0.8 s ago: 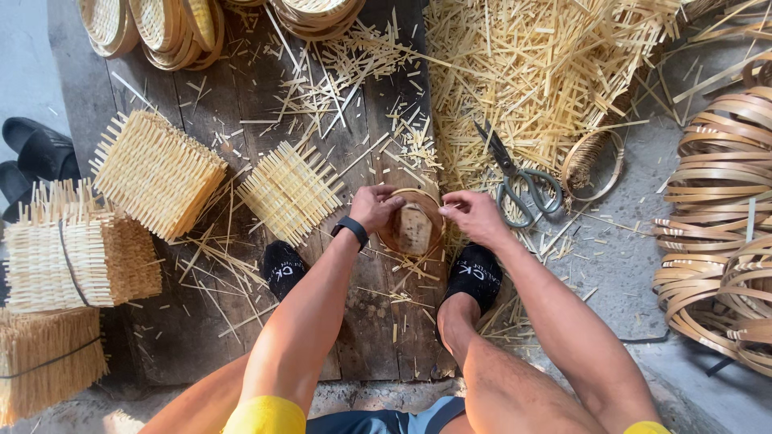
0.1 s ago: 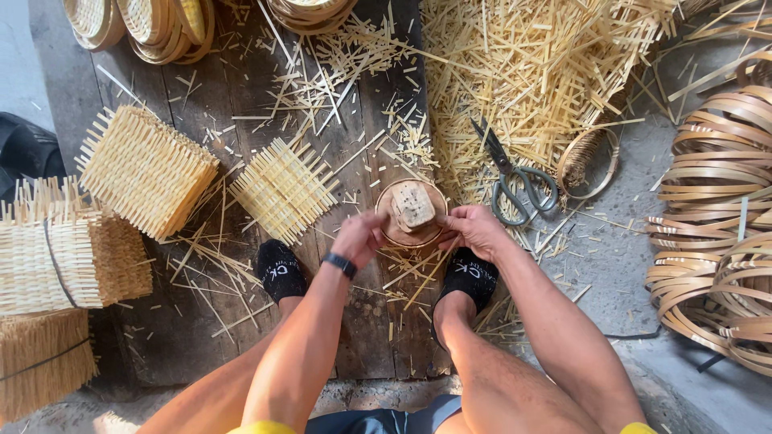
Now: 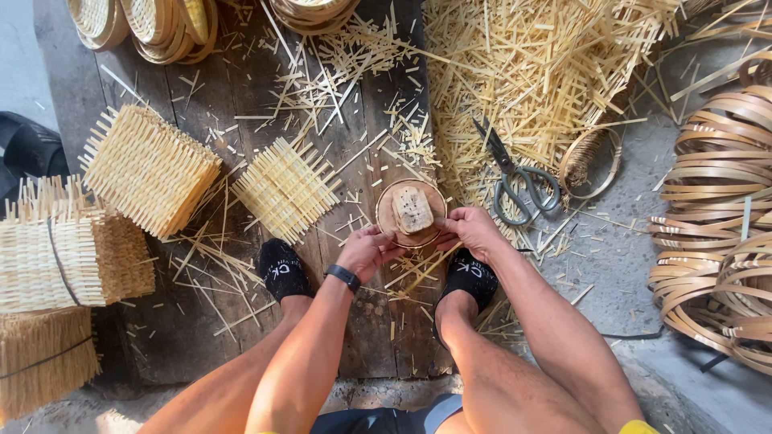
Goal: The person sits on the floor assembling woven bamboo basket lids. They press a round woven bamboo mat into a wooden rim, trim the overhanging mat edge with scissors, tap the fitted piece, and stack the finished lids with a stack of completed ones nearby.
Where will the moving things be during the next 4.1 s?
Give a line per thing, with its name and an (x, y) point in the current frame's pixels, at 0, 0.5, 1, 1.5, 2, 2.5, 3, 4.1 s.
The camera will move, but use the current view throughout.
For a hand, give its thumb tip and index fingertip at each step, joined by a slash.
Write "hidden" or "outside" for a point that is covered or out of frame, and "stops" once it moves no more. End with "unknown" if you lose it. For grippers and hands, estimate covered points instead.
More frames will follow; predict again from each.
round wooden mold with block handle: (411, 211) (410, 209) (426, 220) (426, 229) (439, 217) (413, 211) (389, 210) hidden
round woven bamboo lid: (411, 216) (408, 211) (423, 206) (384, 210) hidden hidden hidden hidden
square woven bamboo mat: (286, 189) (286, 189) (286, 189) (286, 189) (286, 189) (286, 189) (280, 181) (385, 214)
left hand: (390, 228)/(394, 227) (388, 223)/(391, 217) (416, 198)/(415, 191) (369, 174)/(375, 184) outside (391, 195)/(397, 196) (290, 197)/(241, 210) (362, 223)/(354, 217)
right hand: (437, 217)/(440, 223) (442, 216)/(439, 220) (415, 230)/(422, 227) (439, 230)/(433, 232) (451, 216)/(439, 225) (442, 205)/(422, 204) (414, 216)/(412, 216) (426, 209)/(431, 201)

